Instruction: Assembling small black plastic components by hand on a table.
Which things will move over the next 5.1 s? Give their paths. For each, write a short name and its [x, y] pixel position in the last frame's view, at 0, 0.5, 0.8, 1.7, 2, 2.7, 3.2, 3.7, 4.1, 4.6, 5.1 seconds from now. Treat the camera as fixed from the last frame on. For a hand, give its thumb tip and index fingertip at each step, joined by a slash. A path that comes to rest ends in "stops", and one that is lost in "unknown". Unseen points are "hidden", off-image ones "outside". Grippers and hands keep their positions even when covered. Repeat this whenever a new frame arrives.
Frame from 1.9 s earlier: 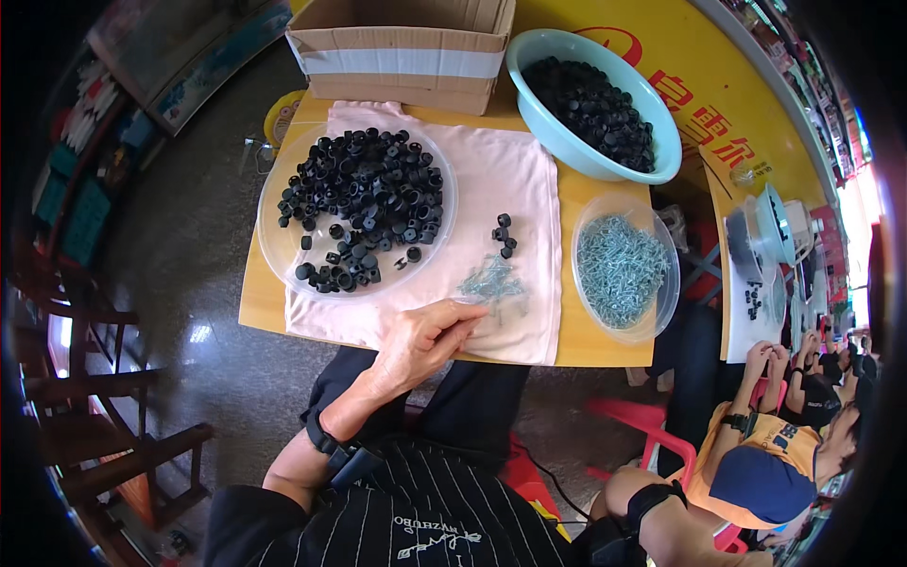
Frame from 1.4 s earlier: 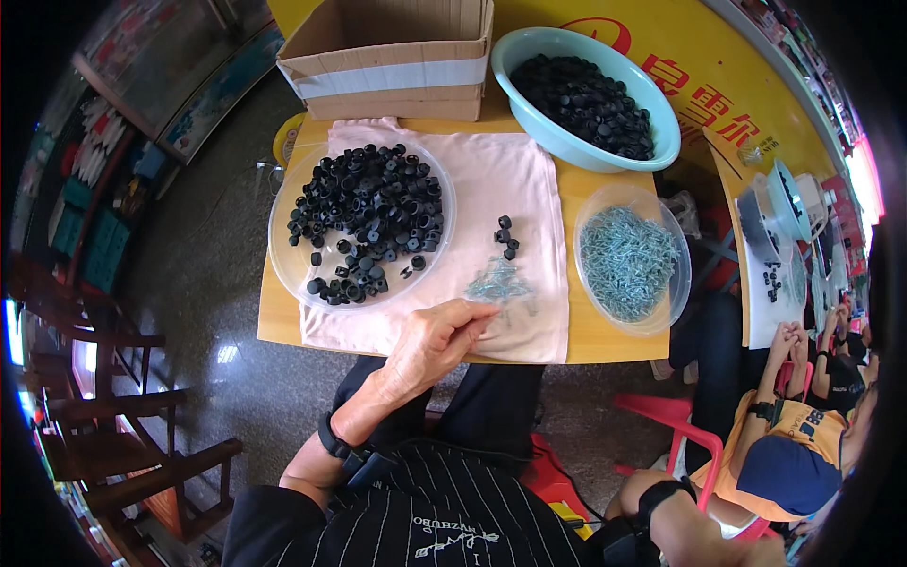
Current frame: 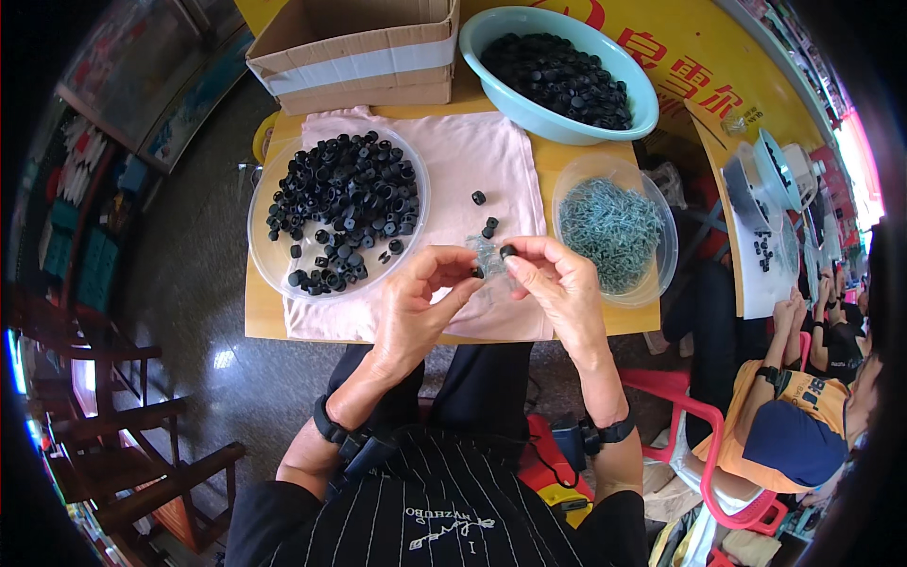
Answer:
black plastic insert: [478, 272] [473, 297] [495, 322] [524, 316] [529, 319] [508, 332] [525, 321] [519, 319] [515, 322] stops
left hand: [475, 286]/[474, 259] [462, 304]/[456, 267] [486, 324]/[488, 283] [486, 312]/[489, 304] [480, 331]/[483, 319] [482, 338]/[485, 331] [499, 336]/[504, 321] [492, 330]/[495, 308] [493, 335]/[505, 310] [491, 337]/[501, 299] [497, 334]/[494, 301]
right hand: [511, 263]/[510, 248] [510, 289]/[505, 259] [504, 332]/[499, 310] [532, 328]/[532, 314] [540, 326]/[527, 309] [520, 338]/[507, 320] [532, 332]/[523, 312] [528, 329]/[521, 309] [523, 333]/[518, 313] stops

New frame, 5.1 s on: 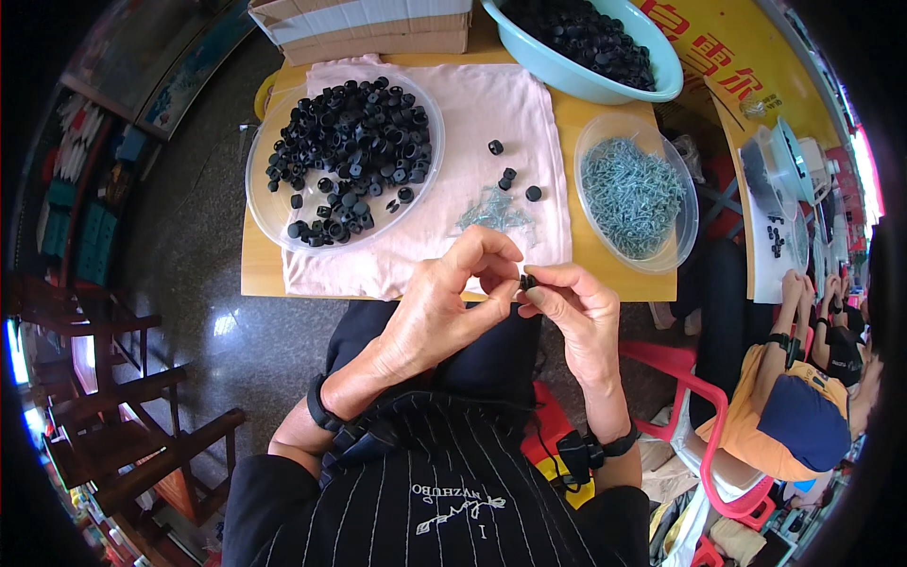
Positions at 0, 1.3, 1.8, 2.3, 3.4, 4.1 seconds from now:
black plastic cap: [533, 193] [545, 198] [509, 260] [498, 260] [512, 260] [512, 262]
black plastic insert: [527, 282] [611, 258] [543, 270] [526, 261] stops
left hand: [511, 291]/[509, 254] [536, 211]/[543, 192] [489, 273]/[495, 238] [482, 278]/[488, 240] [494, 281]/[505, 249] [498, 276]/[503, 257]
right hand: [532, 295]/[528, 274] [623, 272]/[614, 247] [548, 289]/[552, 255] [530, 282]/[532, 248] [536, 275]/[531, 246] [516, 283]/[529, 247]

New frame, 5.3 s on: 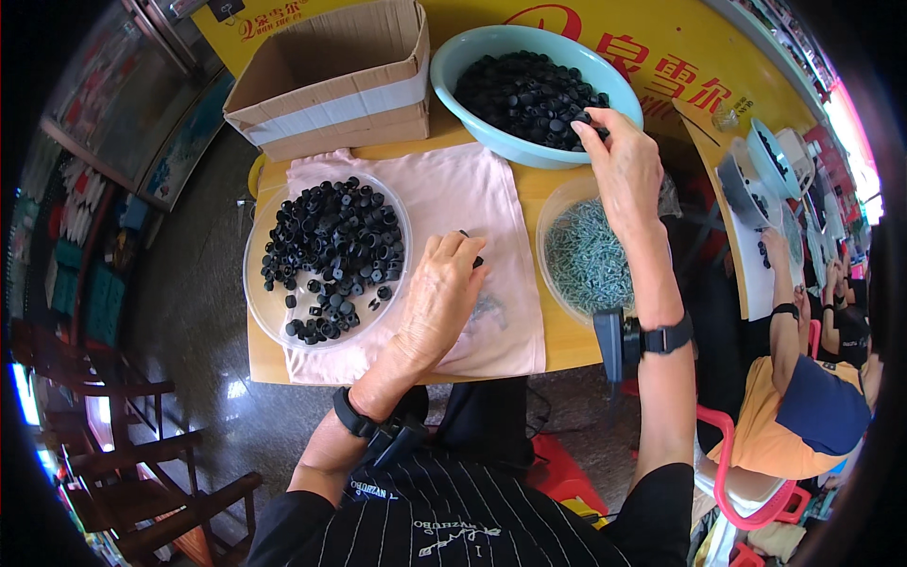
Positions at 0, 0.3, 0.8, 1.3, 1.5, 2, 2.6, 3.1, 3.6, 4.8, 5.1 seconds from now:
black plastic cap: [460, 236] [460, 236] [460, 236] [460, 236] [460, 236] [460, 236] [460, 236] [460, 236] hidden [480, 387] [475, 379]
black plastic insert: hidden hidden [485, 331] [494, 344] [505, 343] [502, 344] [504, 354] [498, 356] [534, 326] [505, 401] [492, 404]
small metal spring: hidden hidden hidden hidden hidden hidden [495, 360] [511, 342] [525, 326] [496, 397] [481, 400]
left hand: [477, 271]/[481, 246] [475, 270]/[483, 248] [478, 342]/[479, 313] [458, 353]/[459, 332] [457, 340]/[459, 331] [462, 342]/[466, 331] [487, 367]/[487, 355] [483, 369]/[488, 359] [460, 260]/[473, 233] [474, 404]/[476, 368] [464, 397]/[470, 363]
right hand: [581, 129]/[592, 117] [561, 193]/[568, 175] [501, 334]/[486, 324] [496, 353]/[492, 340] [505, 351]/[509, 337] [508, 354]/[507, 337] [516, 360]/[506, 341] [506, 364]/[500, 347] [540, 337]/[535, 318] [513, 410]/[517, 377] [495, 408]/[497, 381]

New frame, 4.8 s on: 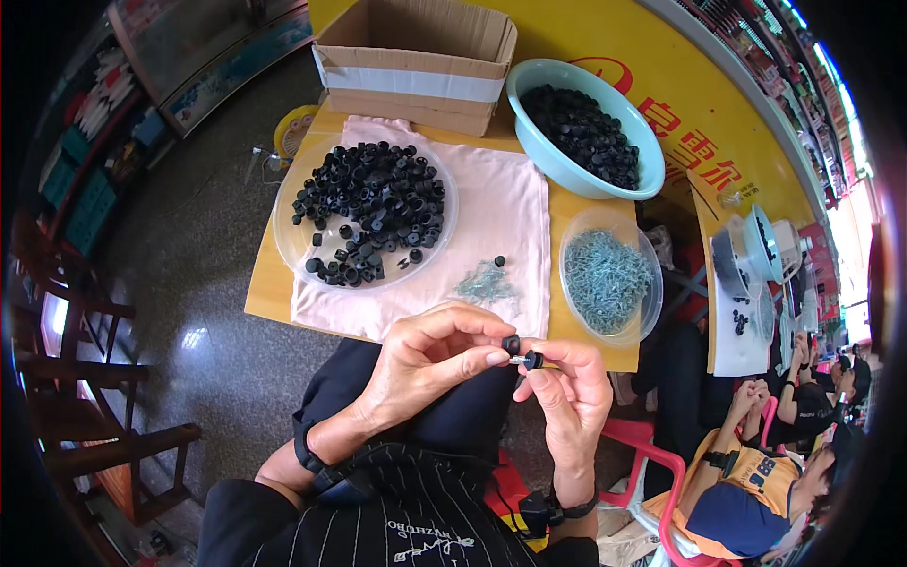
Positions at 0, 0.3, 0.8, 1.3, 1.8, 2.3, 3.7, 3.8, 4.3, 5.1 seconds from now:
black plastic cap: [510, 344] [502, 340] [488, 323] [495, 325] [496, 327] [503, 331] [573, 227] [610, 163] hidden hidden
black plastic insert: [533, 360] [518, 362] [517, 334] [509, 327] [504, 329] [510, 331] hidden hidden hidden hidden
black plastic insert: [499, 261] [499, 261] [499, 261] [499, 261] [499, 261] [499, 261] [499, 261] [499, 261] [500, 257] [496, 319]
small metal spring: [519, 360] [503, 361] [504, 331] hidden hidden hidden hidden hidden hidden hidden
left hand: [498, 363]/[508, 328] [487, 356]/[497, 327] [475, 330]/[483, 309] [480, 342]/[484, 311] [478, 341]/[488, 320] [485, 348]/[494, 330] [504, 285]/[510, 268] [497, 268]/[504, 250] [457, 306]/[462, 295] [452, 310]/[451, 305]
right hand: [532, 374]/[540, 345] [512, 372]/[524, 344] [515, 352]/[525, 325] [509, 346]/[522, 320] [509, 347]/[518, 321] [510, 346]/[519, 319] [565, 248]/[577, 233] [603, 174]/[614, 166] [511, 267]/[506, 255] [500, 328]/[502, 318]

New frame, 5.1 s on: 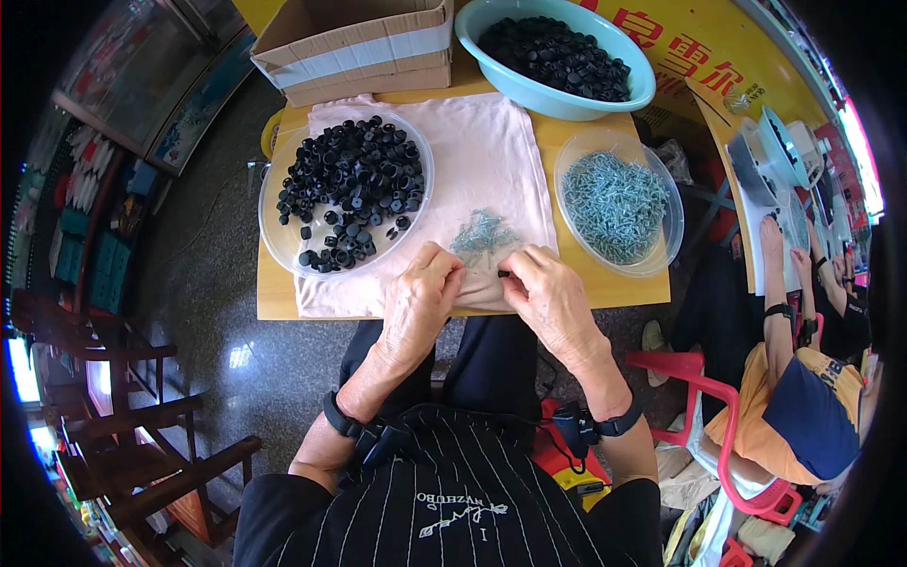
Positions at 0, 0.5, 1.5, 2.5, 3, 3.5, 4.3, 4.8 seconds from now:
black plastic insert: [503, 274] [507, 281] [487, 280] [504, 266] [484, 266] [480, 284] [490, 286] [487, 283]
black plastic cap: hidden hidden hidden hidden [397, 231] [467, 273] [475, 281] [483, 286]
small metal spring: hidden [475, 265] [485, 284] [503, 274] [483, 271] [476, 284] [487, 284] hidden
left hand: [458, 274]/[455, 268] [470, 277]/[475, 259] [478, 293]/[475, 279] [356, 214]/[348, 201] [390, 242]/[385, 226] [462, 291]/[461, 252] [456, 293]/[469, 262] [468, 300]/[476, 269]
right hand: [512, 282]/[511, 271] [516, 287]/[509, 274] [506, 288]/[495, 271] [518, 278]/[516, 262] [502, 278]/[498, 259] [498, 295]/[492, 272] [504, 302]/[508, 269] [503, 299]/[502, 271]

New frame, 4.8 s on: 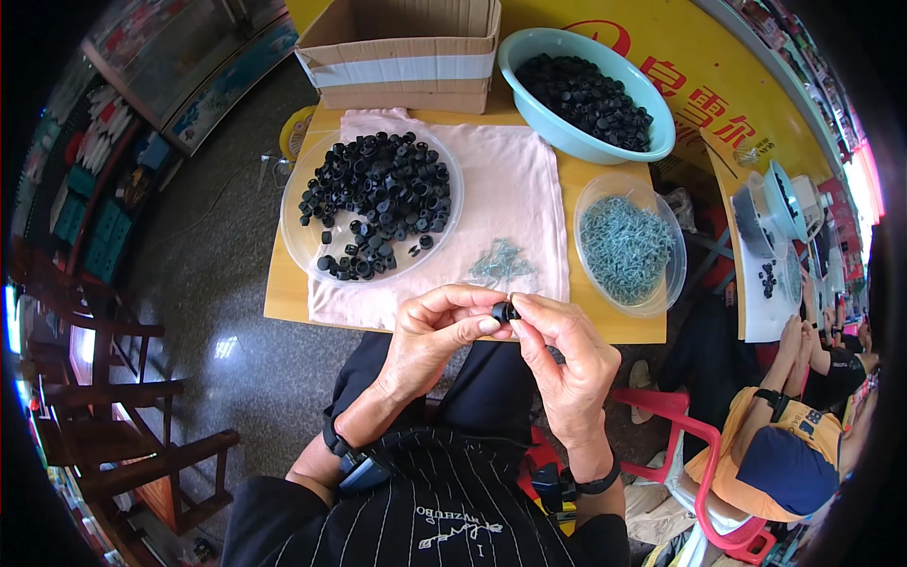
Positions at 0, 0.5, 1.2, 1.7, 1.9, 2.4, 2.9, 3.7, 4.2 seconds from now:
black plastic cap: [502, 312] [506, 309] [503, 311] [512, 316] [516, 308] [585, 130] hidden hidden hidden
left hand: [485, 324]/[495, 295] [488, 324]/[499, 297] [487, 325]/[491, 308] [500, 333]/[501, 316] [504, 324]/[505, 307] [474, 300]/[480, 279] [488, 311]/[493, 301] [482, 301]/[488, 291] [492, 305]/[495, 300]
right hand: [519, 326]/[524, 300] [522, 320]/[523, 299] [515, 322]/[518, 301] [514, 329]/[521, 301] [522, 320]/[528, 295] [578, 149]/[593, 138] [542, 256]/[547, 257] [531, 259]/[535, 265] [545, 259]/[546, 262]

